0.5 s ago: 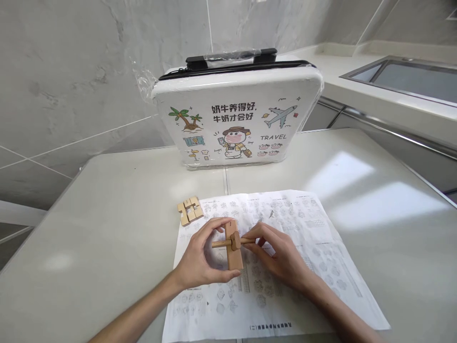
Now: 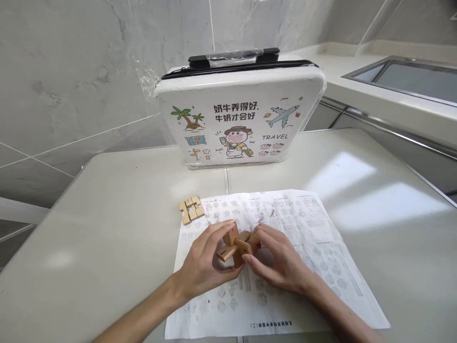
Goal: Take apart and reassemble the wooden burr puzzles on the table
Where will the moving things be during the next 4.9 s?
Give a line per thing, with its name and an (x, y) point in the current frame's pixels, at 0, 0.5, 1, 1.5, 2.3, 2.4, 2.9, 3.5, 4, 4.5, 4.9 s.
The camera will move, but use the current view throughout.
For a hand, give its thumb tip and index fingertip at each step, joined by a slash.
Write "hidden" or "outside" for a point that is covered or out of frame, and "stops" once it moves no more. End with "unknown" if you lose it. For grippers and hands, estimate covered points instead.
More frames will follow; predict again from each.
brown wooden plank with closed slot: (242, 246) (244, 247) (245, 247) (236, 252) (234, 246) (234, 247) (235, 255) (232, 251) (221, 228) (217, 218) (222, 221)
brown C-shaped wooden plank: (234, 243) (235, 246) (236, 245) (232, 249) (231, 245) (231, 244) (236, 254) (245, 259) (255, 229) (247, 234) (247, 234)
brown C-shaped wooden plank with extra notch: (233, 248) (233, 252) (235, 251) (232, 259) (230, 257) (230, 256) (232, 268) (229, 262) (216, 232) (209, 219) (215, 224)
left hand: (240, 258)/(237, 226) (239, 258)/(240, 231) (243, 266)/(235, 227) (236, 297)/(233, 218) (236, 292)/(232, 222) (236, 292)/(231, 222) (239, 298)/(237, 226) (232, 289)/(234, 225) (190, 223)/(223, 217) (188, 209)/(224, 207) (197, 213)/(227, 210)
right hand: (247, 254)/(256, 258) (250, 252)/(261, 267) (252, 250)/(260, 265) (250, 256)/(260, 270) (250, 249)/(254, 250) (249, 257)/(249, 236) (247, 264)/(229, 242) (254, 272)/(239, 236) (250, 242)/(258, 204) (245, 244)/(246, 211) (246, 242)/(243, 214)

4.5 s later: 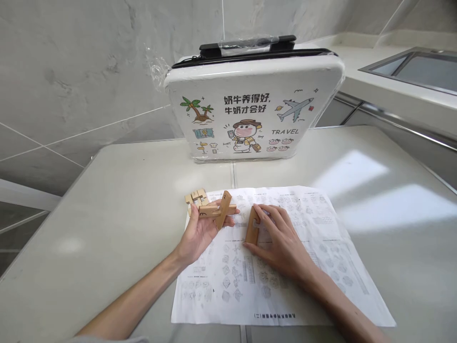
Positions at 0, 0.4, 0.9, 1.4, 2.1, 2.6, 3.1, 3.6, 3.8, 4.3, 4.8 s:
brown wooden plank with closed slot: (223, 210) (228, 214) (246, 229) (247, 227) (246, 229) (246, 228) (239, 224) (239, 221) stops
brown C-shaped wooden plank: (253, 227) (252, 227) (254, 216) stops
brown C-shaped wooden plank with extra notch: (215, 211) (221, 215) (242, 239) (244, 250) (250, 252) (266, 238) (255, 242) (249, 239) stops
left hand: (194, 200)/(230, 199) (204, 204)/(233, 203) (238, 251)/(244, 216) (237, 245)/(244, 215) (241, 240)/(242, 216) (249, 253)/(246, 218) (237, 233)/(242, 216) (232, 227)/(241, 218) (232, 225)/(241, 221) (232, 224)/(236, 233) (231, 224)/(235, 234)
right hand: (250, 237)/(252, 204) (250, 235)/(249, 207) (246, 244)/(243, 231) (249, 237)/(246, 229) (250, 238)/(246, 230) (251, 236)/(255, 229) (250, 248)/(248, 239) (252, 251)/(242, 248) (250, 255)/(239, 252) (249, 256)/(241, 252) (247, 259)/(240, 255)

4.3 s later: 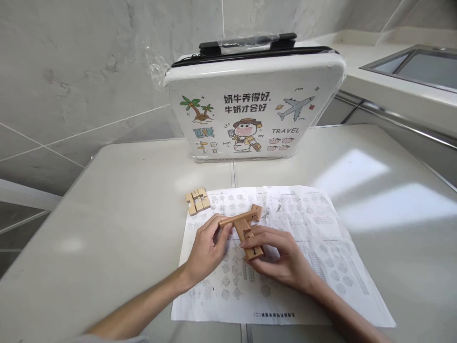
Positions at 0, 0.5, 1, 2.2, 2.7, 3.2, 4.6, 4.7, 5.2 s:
brown wooden plank with closed slot: (237, 219) (237, 219) (237, 220) (234, 216) (227, 232) (230, 230) (223, 233) (220, 232) (205, 230)
brown C-shaped wooden plank: (254, 215) (254, 215) (254, 215) (254, 215) (254, 215) (250, 221) (229, 233) (225, 239) (211, 235)
brown C-shaped wooden plank with extra notch: (249, 239) (246, 241) (246, 243) (270, 222) (266, 228) (261, 225) (235, 236) (231, 241) (220, 236)
left hand: (232, 224)/(236, 233) (231, 224)/(235, 234) (231, 224)/(238, 228) (228, 218)/(229, 217) (224, 215)/(224, 228) (230, 222)/(228, 207) (243, 244)/(248, 221) (236, 238)/(242, 221) (217, 224)/(227, 215)
right hand: (249, 256)/(242, 251) (248, 258)/(240, 254) (247, 260)/(240, 258) (274, 210)/(282, 234) (262, 215)/(272, 230) (264, 215)/(266, 210) (257, 227)/(248, 216) stops

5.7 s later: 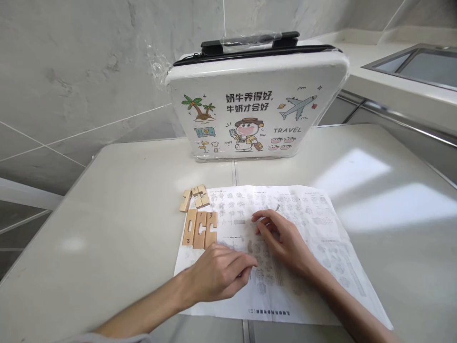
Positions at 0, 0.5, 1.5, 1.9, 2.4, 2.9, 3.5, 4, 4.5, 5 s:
small pale notched wooden block: (186, 201) (186, 201) (186, 201) (186, 201) (189, 199) (191, 197) (180, 190) (257, 228) (282, 231) (268, 228)
small pale notched wooden block: (196, 197) (196, 197) (196, 197) (196, 197) (198, 199) (194, 194) (183, 189) (254, 223) (271, 227) (269, 224)
small pale notched wooden block: (204, 195) (204, 195) (204, 195) (204, 195) (205, 196) (200, 192) (188, 186) (265, 223) (284, 228) (285, 226)
left hand: (248, 265)/(254, 270) (251, 269)/(255, 271) (251, 266)/(255, 270) (249, 265)/(255, 269) (208, 203)/(202, 188) (203, 199)/(205, 193) (193, 192)/(191, 186) (266, 242)/(269, 205) (281, 248)/(284, 209) (257, 242)/(258, 212)
right hand: (262, 225)/(254, 222) (262, 226)/(255, 228) (263, 223)/(256, 228) (262, 223)/(256, 228) (262, 223)/(255, 228) (262, 223)/(255, 228) (263, 224)/(255, 227) (276, 208)/(268, 207) (284, 207)/(277, 208) (263, 236)/(263, 210)

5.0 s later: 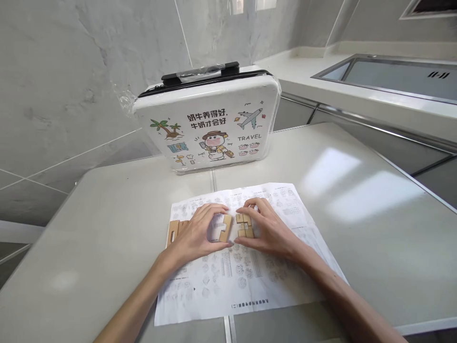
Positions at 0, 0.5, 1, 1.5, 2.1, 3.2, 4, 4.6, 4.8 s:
small pale notched wooden block: (226, 229) (225, 227) (226, 228) (228, 228) (227, 225) (233, 224) (236, 232) (224, 218) (228, 223)
small pale notched wooden block: (241, 226) (243, 222) (243, 237) (242, 231) (243, 227) (239, 227) (240, 233) (217, 215) (224, 217)
left hand: (232, 245)/(230, 216) (234, 244)/(226, 215) (235, 240)/(229, 218) (237, 242)/(231, 215) (232, 234)/(236, 215) (230, 230)/(233, 211) (241, 235)/(244, 221) (216, 215)/(221, 209) (222, 219)/(226, 210)
right hand: (238, 239)/(235, 214) (239, 237)/(239, 211) (239, 255)/(234, 223) (239, 250)/(234, 217) (239, 246)/(235, 212) (237, 239)/(233, 212) (241, 235)/(232, 220) (244, 218)/(249, 219) (248, 220)/(246, 221)

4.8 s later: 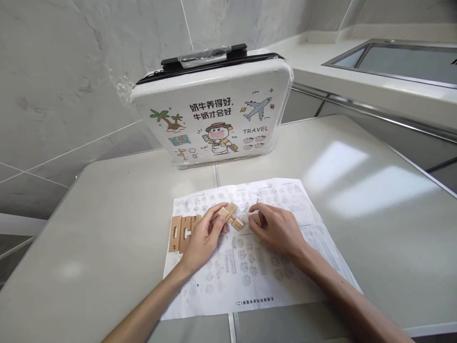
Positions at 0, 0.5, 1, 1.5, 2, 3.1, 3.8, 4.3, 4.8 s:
small pale notched wooden block: (232, 219) (234, 222) (234, 222) (233, 224) (235, 222) (239, 232) (258, 198) (284, 184) (290, 184)
small pale notched wooden block: (228, 213) (230, 215) (231, 216) (230, 217) (232, 222) (233, 229) (258, 197) (283, 185) (288, 185)
small pale notched wooden block: (256, 222) (247, 218) (244, 219) (243, 222) (241, 223) (241, 229) (259, 199) (285, 186) (291, 187)
left hand: (225, 215)/(230, 206) (228, 218)/(230, 209) (227, 219)/(229, 209) (237, 232)/(232, 205) (238, 230)/(235, 209) (249, 250)/(243, 214) (246, 243)/(245, 214) (252, 263)/(261, 251) (253, 267)/(259, 256)
right hand: (253, 216)/(250, 216) (245, 213)/(253, 218) (241, 221)/(248, 223) (242, 221)/(248, 226) (239, 227)/(246, 227) (243, 221)/(245, 230) (266, 191)/(268, 202) (289, 180)/(295, 187) (298, 178)/(302, 189)

